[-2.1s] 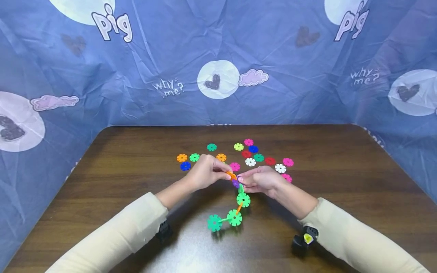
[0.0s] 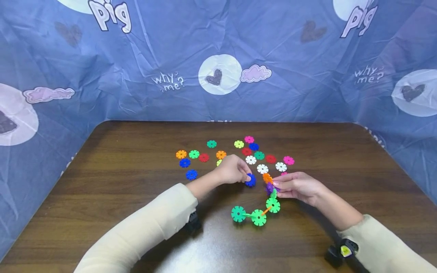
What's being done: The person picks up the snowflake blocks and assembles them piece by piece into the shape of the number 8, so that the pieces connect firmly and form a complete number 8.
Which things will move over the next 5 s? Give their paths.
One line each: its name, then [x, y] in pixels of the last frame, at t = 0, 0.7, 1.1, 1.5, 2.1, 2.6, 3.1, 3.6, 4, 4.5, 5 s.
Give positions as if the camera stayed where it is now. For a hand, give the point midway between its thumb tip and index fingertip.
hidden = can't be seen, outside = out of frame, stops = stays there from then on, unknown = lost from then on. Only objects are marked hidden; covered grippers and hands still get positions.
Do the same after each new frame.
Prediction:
chain of snowflake blocks: [273, 206] [261, 203] [260, 205] [256, 200] [242, 197] [237, 208] [241, 212] [259, 217] [277, 220] [279, 219] [264, 219]
orange snowflake block: [268, 179] [253, 177] [251, 180] [249, 174] [251, 173] [247, 183] [253, 187] [272, 194] [288, 195] [289, 195] [272, 193]
blue snowflake block: [251, 180] [244, 169] [243, 175] [242, 168] [249, 164] [246, 175] [252, 178] [271, 186] [285, 186] [287, 186] [269, 185]
purple snowflake block: [273, 192] [273, 192] [273, 192] [273, 192] [273, 192] [273, 192] [273, 192] [273, 192] [273, 191] [265, 186] [249, 180]
left hand: [246, 176] [241, 166] [240, 172] [239, 166] [241, 166] [241, 175] [247, 178] [254, 180] [266, 185] [260, 184] [246, 176]
right hand: [268, 182] [254, 178] [251, 180] [249, 174] [248, 177] [247, 181] [248, 174] [265, 181] [281, 181] [282, 181] [264, 180]

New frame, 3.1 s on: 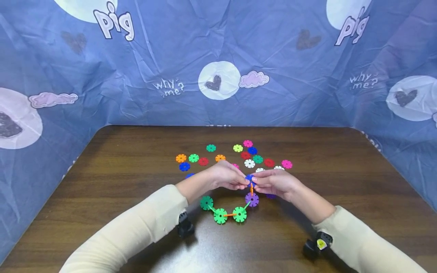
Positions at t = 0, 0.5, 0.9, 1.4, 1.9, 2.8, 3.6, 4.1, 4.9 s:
chain of snowflake blocks: [240, 215] [258, 219] [276, 222] [278, 222] [263, 221] [241, 216] [247, 216] [235, 209] [231, 214]
orange snowflake block: [252, 190] [271, 197] [286, 197] [288, 197] [271, 196] [247, 191] [248, 188] [243, 183] [242, 189]
blue snowflake block: [251, 180] [269, 188] [283, 189] [285, 189] [268, 188] [244, 182] [242, 182] [241, 175] [240, 180]
purple snowflake block: [271, 196] [271, 195] [271, 194] [264, 189] [248, 182] [236, 176] [237, 177] [235, 169] [235, 174]
left hand: [246, 181] [253, 183] [265, 188] [259, 187] [245, 179] [233, 173] [234, 173] [227, 163] [193, 177]
right hand: [247, 177] [264, 184] [279, 184] [280, 184] [262, 183] [242, 178] [239, 175] [239, 169] [240, 176]

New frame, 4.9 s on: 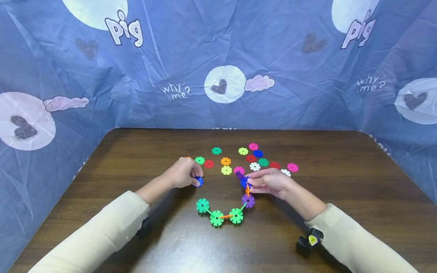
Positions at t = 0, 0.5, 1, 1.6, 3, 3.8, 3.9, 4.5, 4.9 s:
chain of snowflake blocks: [236, 216] [233, 217] [232, 217] [234, 217] [216, 205] [212, 212] [212, 213] [212, 215] [215, 217]
orange snowflake block: [247, 192] [244, 192] [242, 192] [242, 192] [235, 188] [233, 197] [233, 197] [233, 198] [235, 200]
blue snowflake block: [245, 183] [242, 184] [239, 183] [239, 183] [238, 180] [236, 188] [236, 187] [237, 189] [238, 191]
blue snowflake block: [199, 181] [207, 176] [221, 169] [224, 171] [232, 164] [229, 172] stops
left hand: [199, 179] [207, 172] [220, 164] [222, 167] [225, 165] [224, 169] [224, 170] [203, 156] [188, 163]
right hand: [245, 178] [240, 178] [238, 177] [237, 177] [237, 176] [232, 166] [229, 166] stops

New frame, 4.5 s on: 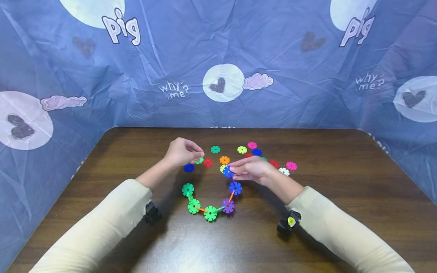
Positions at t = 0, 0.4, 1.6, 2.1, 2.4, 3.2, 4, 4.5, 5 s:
chain of snowflake blocks: [210, 214] [213, 216] [212, 217] [211, 215] [212, 217] [202, 213] [205, 214] stops
blue snowflake block: [188, 168] [189, 168] [212, 168] [219, 169] [222, 170] stops
left hand: [202, 155] [186, 162] [208, 168] [216, 168] [220, 168] [217, 164] [187, 158] stops

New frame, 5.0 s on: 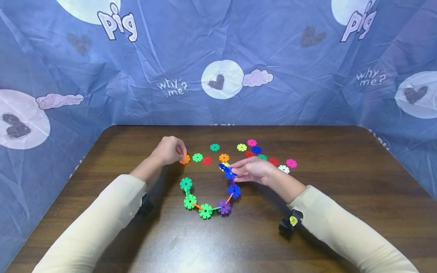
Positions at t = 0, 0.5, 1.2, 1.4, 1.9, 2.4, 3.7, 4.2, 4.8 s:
chain of snowflake blocks: [206, 211] [205, 212] [206, 212] [205, 213] [205, 212] [208, 218] [190, 219] [192, 217] [194, 216]
orange snowflake block: [229, 199] [229, 199] [229, 200] [228, 200] [229, 200] [230, 202] [216, 221] [219, 217] [221, 213]
blue snowflake block: [234, 191] [234, 192] [234, 192] [233, 191] [233, 192] [234, 193] [225, 217] [228, 213] [229, 210]
purple snowflake block: [232, 183] [232, 183] [232, 183] [231, 183] [231, 183] [231, 184] [228, 208] [230, 203] [231, 201]
blue snowflake block: [230, 174] [230, 174] [229, 174] [228, 175] [228, 174] [228, 177] [231, 198] [232, 193] [232, 191]
blue snowflake block: [223, 168] [223, 167] [222, 167] [222, 168] [222, 168] [222, 172] [226, 189] [227, 185] [228, 183]
orange snowflake block: [184, 159] [202, 163] [211, 161] [211, 162] [212, 161] [213, 168] [219, 182] [221, 177] [221, 175]
left hand: [184, 157] [201, 161] [209, 159] [210, 159] [210, 159] [212, 164] [217, 178] [197, 152] [194, 156]
right hand: [228, 168] [227, 169] [227, 169] [227, 169] [227, 169] [226, 171] [220, 176] [221, 172] [221, 171]

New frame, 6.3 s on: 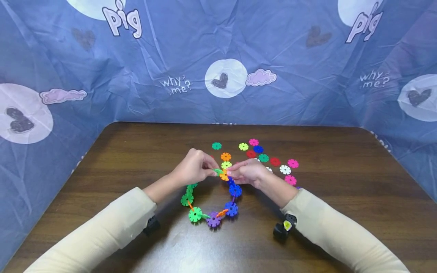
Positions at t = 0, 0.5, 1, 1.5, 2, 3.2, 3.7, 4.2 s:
red snowflake block: [209, 159] [209, 159] [209, 159] [209, 159] [209, 160] [215, 165] stops
left hand: [217, 171] [217, 167] [203, 162] [203, 156] [207, 158] [213, 163] stops

